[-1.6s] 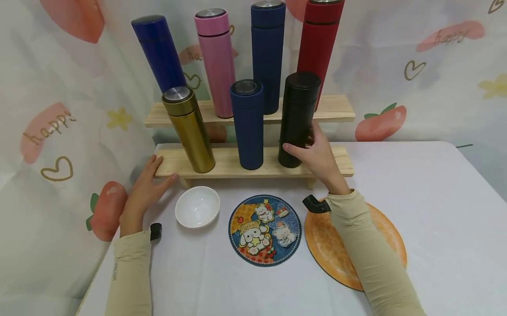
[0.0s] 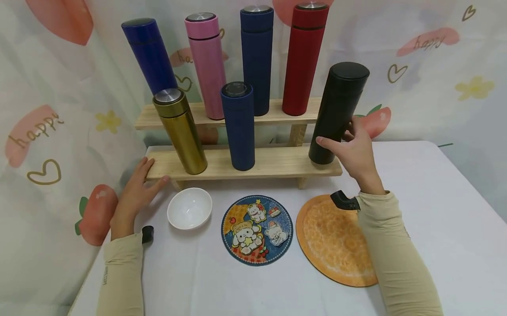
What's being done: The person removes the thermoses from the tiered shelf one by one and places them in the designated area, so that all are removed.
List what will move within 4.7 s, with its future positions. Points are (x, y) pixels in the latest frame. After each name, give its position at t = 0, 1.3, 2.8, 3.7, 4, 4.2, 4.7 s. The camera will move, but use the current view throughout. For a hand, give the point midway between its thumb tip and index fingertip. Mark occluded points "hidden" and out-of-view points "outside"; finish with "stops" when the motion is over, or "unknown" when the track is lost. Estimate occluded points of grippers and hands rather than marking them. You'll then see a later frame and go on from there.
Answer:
black thermos: (337, 113) (372, 112) (355, 119) stops
right hand: (336, 126) (368, 122) (355, 128) (384, 109) (377, 102) (364, 100) (312, 102)

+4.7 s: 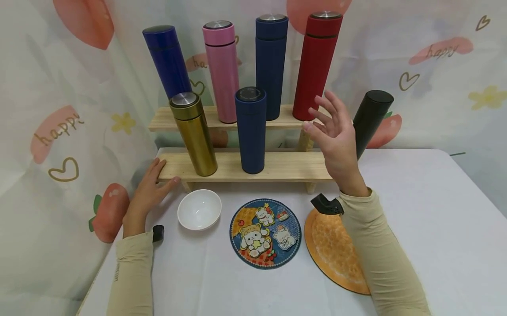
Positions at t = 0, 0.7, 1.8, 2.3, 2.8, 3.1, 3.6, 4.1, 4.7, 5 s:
navy blue thermos: (251, 130) (251, 130) (252, 130) (260, 133) (279, 132) (291, 134) (310, 134) (329, 134) (352, 132) (368, 131)
right hand: (325, 108) (276, 120) (264, 127) (273, 129) (292, 130) (305, 131) (321, 130) (341, 131) (363, 131) (377, 130)

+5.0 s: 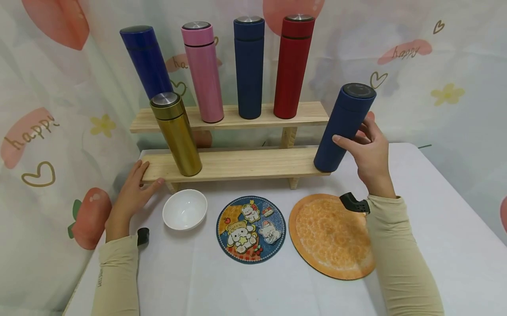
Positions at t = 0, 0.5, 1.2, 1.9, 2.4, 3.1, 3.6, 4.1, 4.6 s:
navy blue thermos: (343, 127) (359, 126) (365, 132) (368, 130) (368, 127) (363, 124) stops
right hand: (351, 125) (367, 124) (373, 128) (375, 126) (375, 124) (369, 120) (370, 122) (383, 120) (366, 117)

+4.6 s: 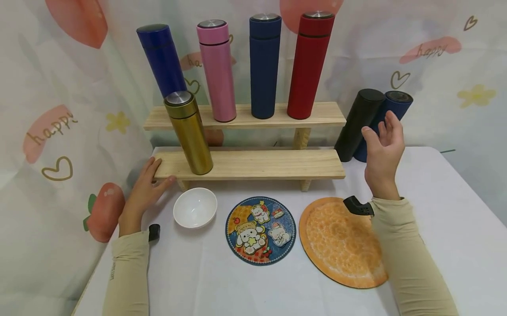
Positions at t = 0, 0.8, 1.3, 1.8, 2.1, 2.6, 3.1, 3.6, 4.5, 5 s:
gold thermos: (190, 133) (190, 133) (190, 133) (190, 133) (190, 133) (191, 133) (208, 131) (231, 129) (286, 124) (319, 120)
right hand: (385, 120) (299, 119) (253, 125) (215, 127) (201, 126) (200, 127) (220, 125) (243, 122) (297, 118) (329, 113)

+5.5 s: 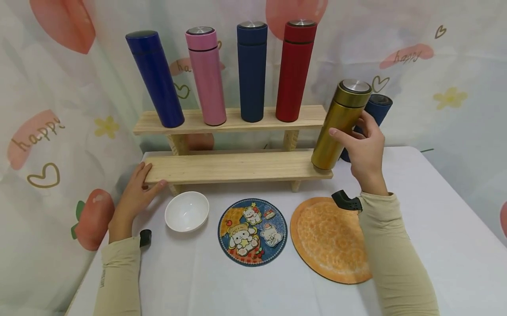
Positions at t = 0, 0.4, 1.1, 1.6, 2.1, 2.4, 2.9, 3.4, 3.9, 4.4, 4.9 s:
gold thermos: (339, 126) (366, 130) (393, 132) (396, 129) (390, 126) (385, 126) stops
right hand: (349, 118) (373, 122) (404, 125) (406, 124) (400, 123) (396, 123) (396, 123) (415, 113) (411, 87) (349, 77) (307, 69)

